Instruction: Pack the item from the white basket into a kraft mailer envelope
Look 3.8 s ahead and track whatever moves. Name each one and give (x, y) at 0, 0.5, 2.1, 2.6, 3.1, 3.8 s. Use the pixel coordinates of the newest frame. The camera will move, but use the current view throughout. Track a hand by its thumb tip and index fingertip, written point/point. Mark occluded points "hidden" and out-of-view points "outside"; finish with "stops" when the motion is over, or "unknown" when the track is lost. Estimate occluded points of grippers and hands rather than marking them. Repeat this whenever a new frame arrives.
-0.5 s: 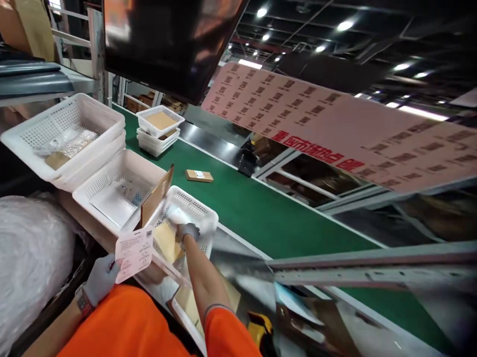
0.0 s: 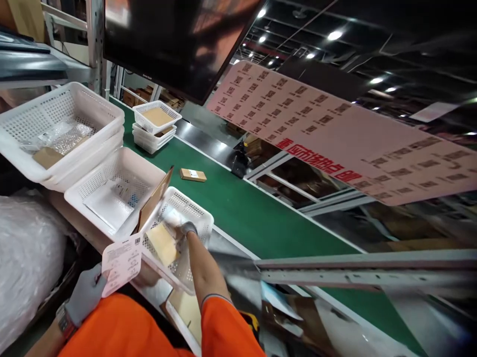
pink printed card: (121, 265) (133, 265) (194, 321) hidden hidden hidden
white product sachet: hidden hidden (204, 330) (197, 306) (220, 320) (220, 341)
flat yellow packet: (162, 243) (162, 243) (162, 243) (176, 254) (193, 268) (217, 313)
left hand: (114, 272)/(116, 274) (123, 266)/(125, 269) (193, 319)/(187, 324) unknown

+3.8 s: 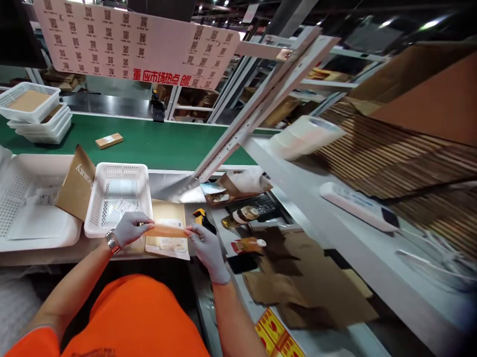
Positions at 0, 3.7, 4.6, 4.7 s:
white product sachet: (171, 245) (181, 260) (191, 261) (191, 259)
left hand: (153, 223)/(154, 227) (186, 257)/(180, 254) unknown
right hand: (186, 228)/(185, 231) (178, 289)/(188, 249) (194, 271)/(196, 260) (193, 268)/(195, 258)

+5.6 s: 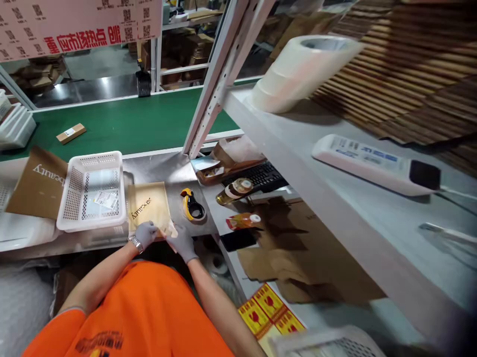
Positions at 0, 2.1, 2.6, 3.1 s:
kraft mailer envelope: (148, 207) (139, 237) (135, 231) (138, 233)
left hand: (156, 231)/(157, 236) (136, 248)/(133, 249) (131, 227)/(127, 239) (126, 233)/(130, 234)
right hand: (165, 235)/(169, 228) (150, 245)/(151, 257) (159, 234)/(159, 243) (162, 232)/(165, 236)

